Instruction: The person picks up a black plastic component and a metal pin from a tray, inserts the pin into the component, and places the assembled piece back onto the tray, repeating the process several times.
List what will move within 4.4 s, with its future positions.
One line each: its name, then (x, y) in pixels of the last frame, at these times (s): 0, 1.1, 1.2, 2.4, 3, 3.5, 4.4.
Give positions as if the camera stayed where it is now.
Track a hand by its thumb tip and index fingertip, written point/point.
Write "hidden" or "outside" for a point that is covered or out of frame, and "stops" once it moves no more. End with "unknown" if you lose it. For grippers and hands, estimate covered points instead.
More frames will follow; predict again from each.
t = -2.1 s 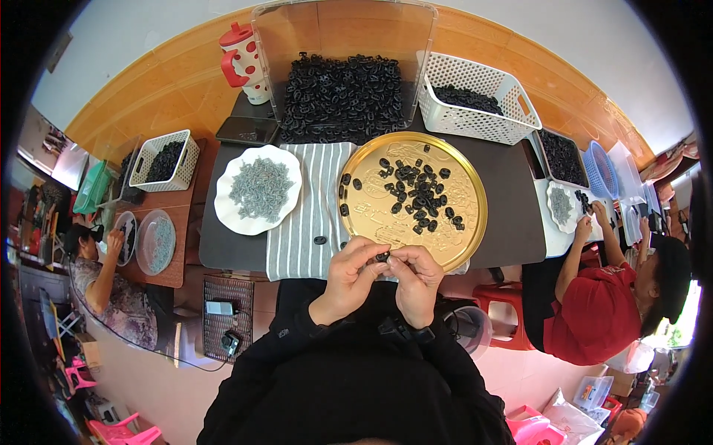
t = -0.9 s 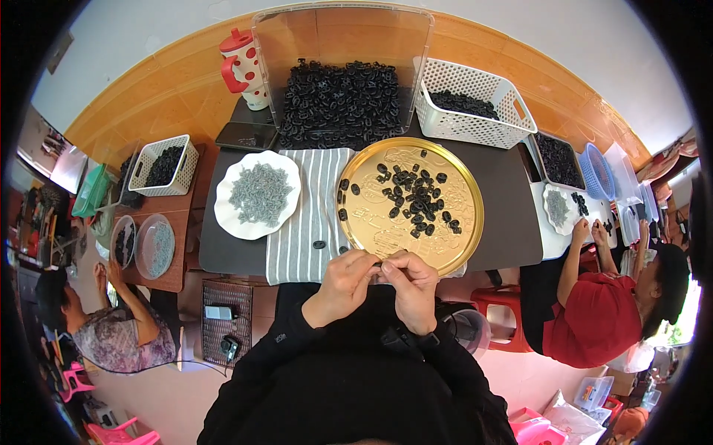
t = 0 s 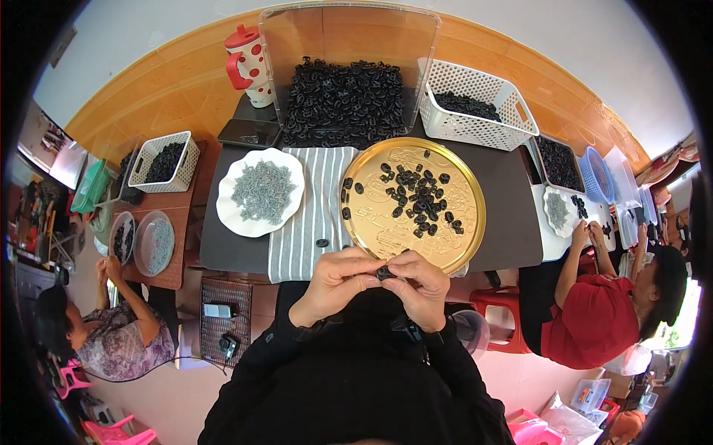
small black plastic insert: hidden hidden hidden hidden hidden (423, 234) (391, 252)
left hand: (376, 282)/(386, 262) (307, 243)/(307, 234) (313, 245)/(312, 234) (367, 257)/(370, 249) (375, 237)/(377, 235) (384, 241)/(385, 237) (384, 257)/(380, 248)
right hand: (384, 283)/(391, 268) (439, 196)/(435, 187) (430, 213)/(426, 205) (422, 247)/(423, 243) (425, 242)/(427, 239) (430, 240)/(431, 238) (397, 255)/(396, 247)

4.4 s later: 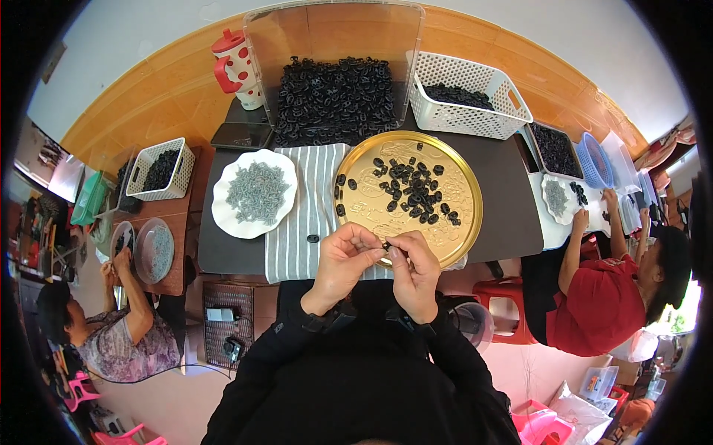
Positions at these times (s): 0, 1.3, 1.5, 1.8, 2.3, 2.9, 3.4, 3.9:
small black plastic insert: (387, 246) (388, 244) (383, 244) (358, 236) (357, 249) (359, 256) stops
left hand: (381, 251)/(376, 242) (387, 260)/(387, 254) (380, 254)/(381, 244) (351, 240)/(352, 232) (349, 249)/(346, 237) (351, 257)/(350, 242) (349, 258)/(349, 244) (353, 259)/(355, 246)
right hand: (393, 249)/(391, 240) (391, 251)/(390, 239) (387, 251)/(387, 239) (408, 243)/(406, 236) (414, 260)/(413, 256) (398, 256)/(399, 254) (418, 260)/(416, 254) (409, 252)/(412, 248)

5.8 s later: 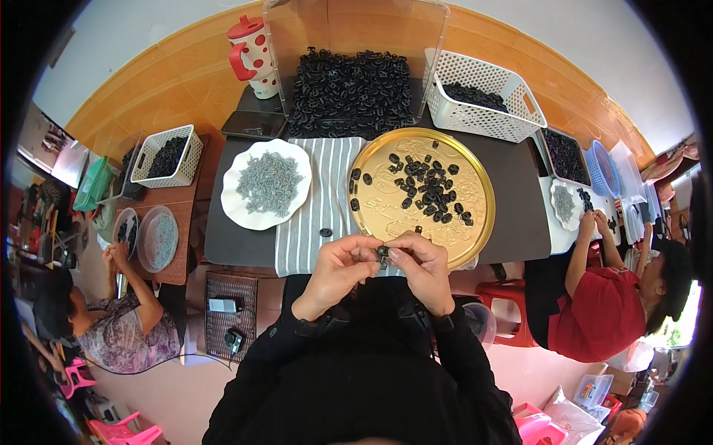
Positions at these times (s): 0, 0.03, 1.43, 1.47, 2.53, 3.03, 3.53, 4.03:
right hand: (391, 252)/(387, 246) (391, 252)/(387, 247) (385, 267)/(385, 250) (385, 267)/(385, 249) (386, 271)/(388, 256) (388, 272)/(391, 258) (390, 270)/(392, 255) (394, 267)/(394, 257)

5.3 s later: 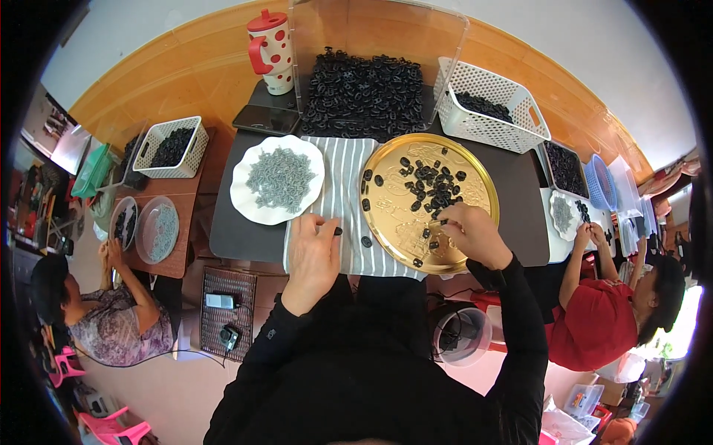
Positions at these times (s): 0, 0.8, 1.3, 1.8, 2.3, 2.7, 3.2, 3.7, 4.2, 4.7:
small black plastic insert: hidden hidden (432, 247) (444, 252) (431, 245) (415, 243) (406, 246) (398, 256) (404, 251) (415, 243)
small metal pin: hidden hidden hidden hidden (408, 244) (398, 241) (401, 239) (401, 248) (401, 258) (410, 249)
left hand: (333, 239)/(336, 224) (341, 243)/(345, 228) (393, 247)/(400, 239) (412, 254)/(412, 249) (406, 243)/(407, 243) (397, 244)/(398, 226) (398, 253)/(403, 233) (397, 258)/(404, 235) (397, 262)/(400, 258) (409, 260)/(411, 253)
right hand: (447, 227)/(445, 221) (428, 240)/(426, 236) (434, 241)/(435, 235) (446, 254)/(444, 246) (432, 247)/(431, 239) (418, 248)/(415, 240) (412, 248)/(412, 240) (412, 260)/(403, 247) (412, 252)/(412, 244) (414, 249)/(415, 241)

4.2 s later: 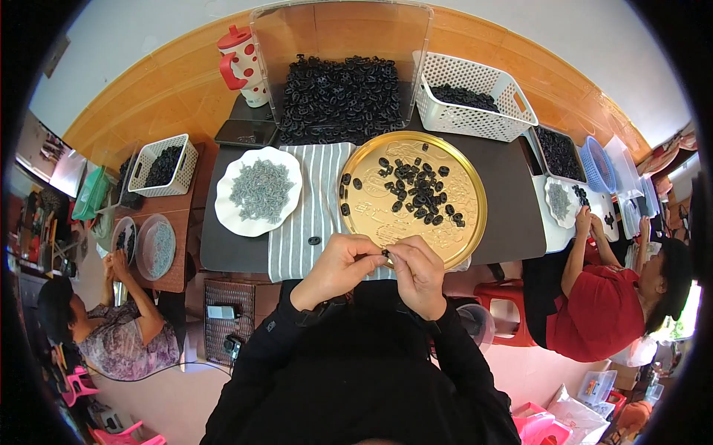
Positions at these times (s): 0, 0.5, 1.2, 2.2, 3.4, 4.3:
small black plastic insert: (387, 254) (397, 244) (360, 233) (340, 245) (372, 257) hidden
black oval plastic component: (345, 209) (345, 209) (345, 209) (350, 209) (375, 238) (368, 254)
left hand: (381, 265)/(384, 261) (392, 262)/(394, 256) (352, 236)/(353, 231) (337, 249)/(333, 232) (366, 264)/(366, 228) (366, 263)/(369, 243)
right hand: (395, 254)/(393, 247) (397, 251)/(397, 243) (431, 247)/(430, 241) (355, 213)/(355, 208) (384, 237)/(376, 229) (375, 254)/(371, 249)

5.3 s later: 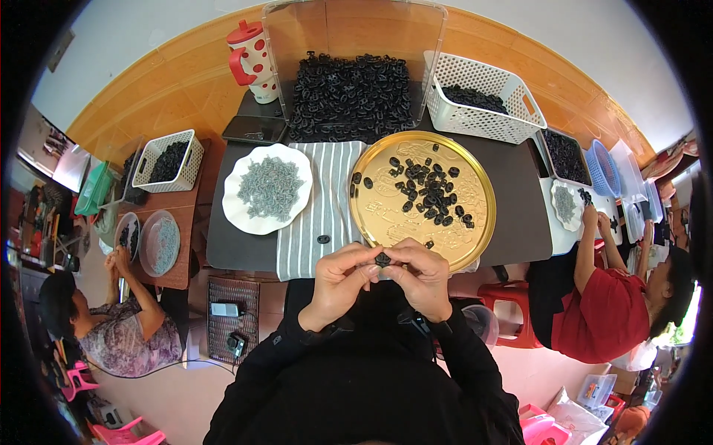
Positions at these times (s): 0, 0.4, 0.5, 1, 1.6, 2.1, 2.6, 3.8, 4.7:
left hand: (375, 268)/(383, 248) (374, 268)/(382, 251) (375, 268)/(382, 250) (377, 272)/(385, 256) (378, 272)/(386, 258) (379, 266)/(385, 249) (365, 267)/(368, 243) (334, 244)/(334, 236) (358, 251)/(361, 235)
right hand: (385, 269)/(384, 250) (383, 271)/(384, 251) (384, 271)/(384, 251) (387, 274)/(389, 256) (387, 275)/(391, 260) (386, 268)/(390, 250) (452, 188)/(452, 176) (430, 202)/(427, 197) (399, 226)/(396, 217)

